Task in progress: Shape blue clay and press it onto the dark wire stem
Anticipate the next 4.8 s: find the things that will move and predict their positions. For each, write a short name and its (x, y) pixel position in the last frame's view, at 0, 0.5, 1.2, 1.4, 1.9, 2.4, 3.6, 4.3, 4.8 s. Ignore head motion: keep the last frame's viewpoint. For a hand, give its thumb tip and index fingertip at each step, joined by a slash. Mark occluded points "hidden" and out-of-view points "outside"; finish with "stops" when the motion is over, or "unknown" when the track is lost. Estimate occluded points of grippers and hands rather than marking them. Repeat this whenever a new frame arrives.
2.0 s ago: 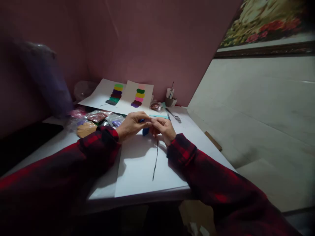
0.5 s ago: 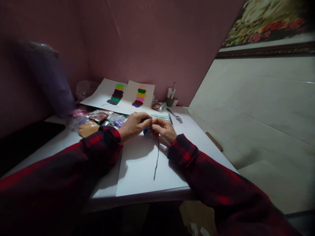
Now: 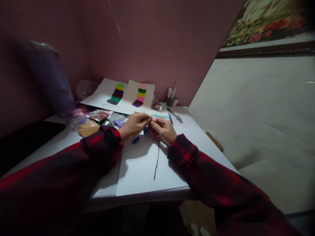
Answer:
left hand: (152, 120)/(151, 125) (148, 122)/(149, 123) (152, 120)/(150, 123) (156, 120)/(150, 125) (150, 121)/(150, 125) (152, 125)/(151, 126) (147, 127)/(150, 126) (146, 128)/(149, 130) (145, 128)/(148, 131)
right hand: (149, 121)/(152, 127) (151, 125)/(153, 129) (149, 122)/(152, 126) (150, 122)/(152, 127) (150, 121)/(151, 128) (148, 123)/(151, 131) (149, 125)/(152, 132) (149, 129)/(151, 135) (150, 129)/(152, 135)

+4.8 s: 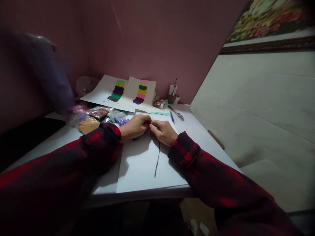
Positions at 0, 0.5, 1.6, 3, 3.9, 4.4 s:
small plastic bag of blue clay: hidden hidden (147, 123) (151, 120) stops
left hand: (146, 126)/(149, 128) (147, 126)/(150, 128) (144, 119)/(147, 119) (149, 123)/(151, 123) (149, 124)/(153, 122) (148, 124)/(150, 122)
right hand: (150, 126)/(153, 132) (150, 126)/(153, 132) (149, 124)/(150, 129) (149, 128)/(149, 133) (149, 129)/(147, 132) (146, 129)/(147, 130)

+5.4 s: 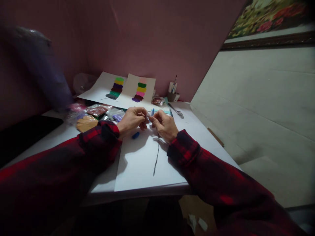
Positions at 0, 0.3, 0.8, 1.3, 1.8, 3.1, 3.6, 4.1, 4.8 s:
small plastic bag of blue clay: (151, 115) (151, 116) (151, 117) (150, 120) (150, 120) (150, 126) stops
left hand: (147, 120)/(148, 118) (149, 121)/(150, 120) (153, 120)/(152, 118) stops
right hand: (149, 118)/(153, 122) (151, 114)/(156, 117) (148, 118)/(151, 118) (151, 117)/(151, 119) (152, 118)/(151, 119) (153, 121)/(150, 122) stops

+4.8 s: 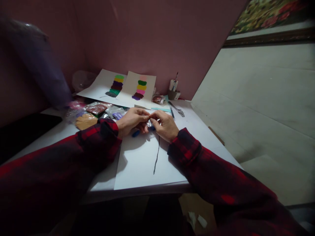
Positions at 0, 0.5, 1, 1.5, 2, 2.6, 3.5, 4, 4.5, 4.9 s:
left hand: (153, 117)/(152, 119) (155, 117)/(153, 118) (148, 117)/(153, 114) (147, 115)/(152, 111) unknown
right hand: (152, 119)/(149, 121) (152, 117)/(151, 120) (157, 125)/(147, 117) (154, 119)/(147, 115) (152, 122)/(145, 113) (148, 119)/(149, 115) (151, 116)/(152, 116) (151, 117)/(151, 116) (151, 119)/(150, 118) (151, 119)/(149, 119)

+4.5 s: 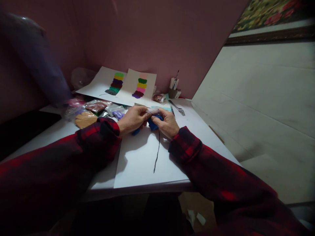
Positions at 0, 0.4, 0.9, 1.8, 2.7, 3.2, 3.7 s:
left hand: (155, 114)/(149, 120) (157, 114)/(148, 120) (156, 114)/(147, 121) (156, 115)/(147, 122) (151, 116)/(146, 121) stops
right hand: (151, 117)/(150, 116) (151, 118)/(149, 117) (151, 118)/(149, 118) (151, 119)/(149, 119) (150, 121)/(149, 119) stops

